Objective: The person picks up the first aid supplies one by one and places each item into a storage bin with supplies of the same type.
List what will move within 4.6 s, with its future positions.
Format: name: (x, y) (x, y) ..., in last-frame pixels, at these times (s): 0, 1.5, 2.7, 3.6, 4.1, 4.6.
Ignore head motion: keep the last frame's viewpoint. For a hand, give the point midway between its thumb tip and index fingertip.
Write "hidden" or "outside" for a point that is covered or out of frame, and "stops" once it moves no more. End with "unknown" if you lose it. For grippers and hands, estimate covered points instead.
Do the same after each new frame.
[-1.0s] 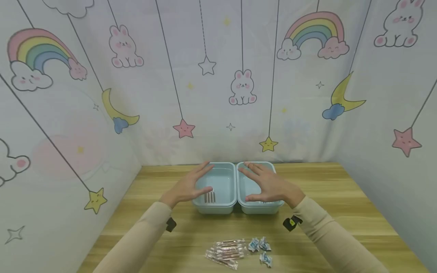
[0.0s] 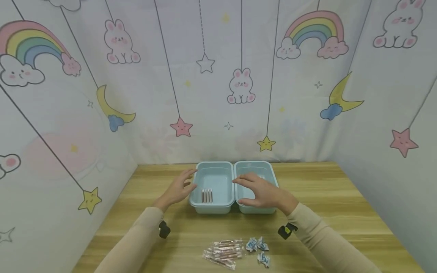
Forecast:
strip of wrapped brown iodine swabs: (227, 246) (227, 246) (227, 246) (227, 243) (227, 242) (225, 235)
right hand: (232, 191) (222, 214) (224, 242) (226, 239) (225, 238) (223, 232)

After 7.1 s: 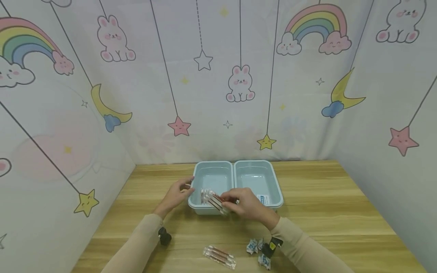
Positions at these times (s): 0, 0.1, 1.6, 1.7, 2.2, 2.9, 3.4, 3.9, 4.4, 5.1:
strip of wrapped brown iodine swabs: (216, 202) (216, 200) (220, 183) (220, 182) (221, 179) (219, 176) (219, 174) (211, 193) stops
right hand: (217, 201) (217, 198) (221, 183) (221, 183) (222, 181) (220, 178) stops

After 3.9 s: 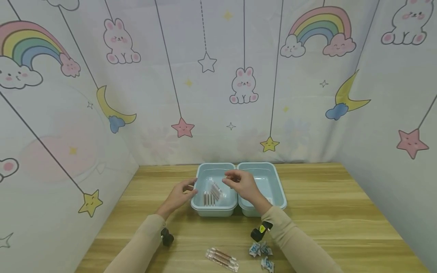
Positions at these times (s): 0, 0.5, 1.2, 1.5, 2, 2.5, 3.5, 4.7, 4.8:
right hand: (220, 177) (220, 177) (221, 179) (221, 181) (223, 184) (223, 192) (224, 205) (223, 218) (222, 219)

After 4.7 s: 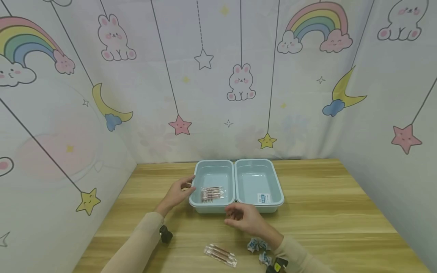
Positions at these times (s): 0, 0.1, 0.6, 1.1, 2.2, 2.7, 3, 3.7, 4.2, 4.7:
right hand: (221, 214) (221, 215) (221, 220) (222, 223) (218, 233) (217, 236) (217, 240) (217, 250) (220, 247) (221, 244)

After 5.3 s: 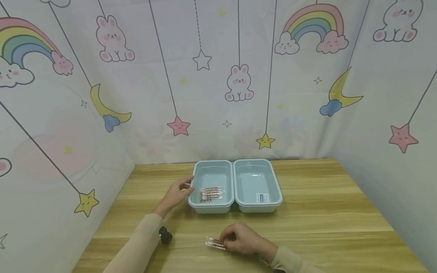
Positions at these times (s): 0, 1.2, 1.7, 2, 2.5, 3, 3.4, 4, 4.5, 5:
strip of wrapped brown iodine swabs: (219, 245) (218, 223) (217, 217) (217, 214) (218, 210) (219, 205) (220, 201) (220, 197) (221, 194) (221, 192)
right hand: (219, 241) (219, 222) (219, 217) (219, 214) (219, 210) (220, 204) (219, 201) (218, 197) (219, 194) (219, 192)

